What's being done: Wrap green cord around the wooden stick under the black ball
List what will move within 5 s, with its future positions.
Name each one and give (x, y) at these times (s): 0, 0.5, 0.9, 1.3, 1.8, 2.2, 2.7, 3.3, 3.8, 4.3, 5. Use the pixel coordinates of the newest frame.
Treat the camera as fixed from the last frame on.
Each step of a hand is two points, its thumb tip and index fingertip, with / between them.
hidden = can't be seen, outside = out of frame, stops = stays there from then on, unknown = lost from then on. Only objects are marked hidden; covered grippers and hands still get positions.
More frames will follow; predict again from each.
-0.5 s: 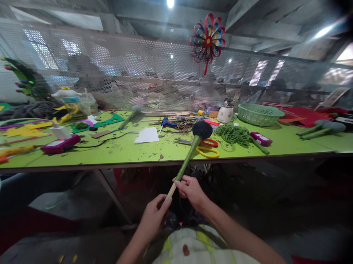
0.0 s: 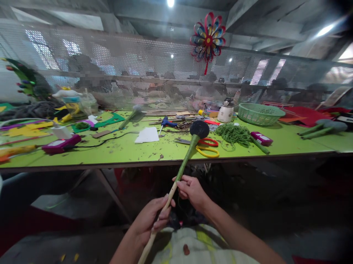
left hand: (170, 196)/(175, 205) (168, 197)/(174, 210) (167, 198)/(171, 205) (166, 202)/(165, 197) (164, 203)/(169, 206) (165, 200)/(165, 202) (165, 200)/(165, 200) (164, 201)/(166, 206) (165, 199)/(165, 203) (167, 196)/(168, 209) (166, 196)/(170, 210)
right hand: (178, 183)/(173, 181) (176, 183)/(173, 184) (174, 182)/(175, 186) (170, 179)/(174, 184) (171, 182)/(171, 185) (169, 180)/(172, 184) (168, 181)/(171, 186) (167, 183)/(169, 186) (167, 183)/(169, 185) (172, 184)/(170, 184) (173, 184)/(171, 186)

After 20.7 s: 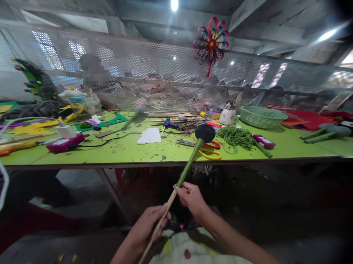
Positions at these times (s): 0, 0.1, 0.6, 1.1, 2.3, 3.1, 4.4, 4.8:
left hand: (168, 204)/(170, 218) (169, 205)/(170, 212) (170, 205)/(170, 214) (169, 204)/(170, 211) (168, 206)/(167, 216) (168, 205)/(172, 218) stops

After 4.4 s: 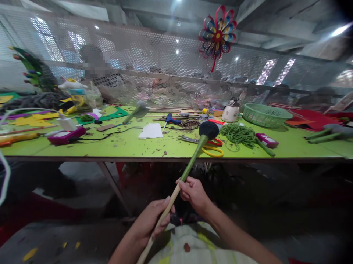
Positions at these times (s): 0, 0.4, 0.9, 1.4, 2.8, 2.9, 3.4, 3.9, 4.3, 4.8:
left hand: (171, 197)/(175, 211) (172, 199)/(174, 212) (170, 195)/(171, 208) (170, 200)/(170, 207) (169, 198)/(171, 211) (169, 197)/(170, 208) (169, 197)/(170, 207) (168, 197)/(173, 209) (171, 198)/(175, 210) (173, 196)/(176, 202)

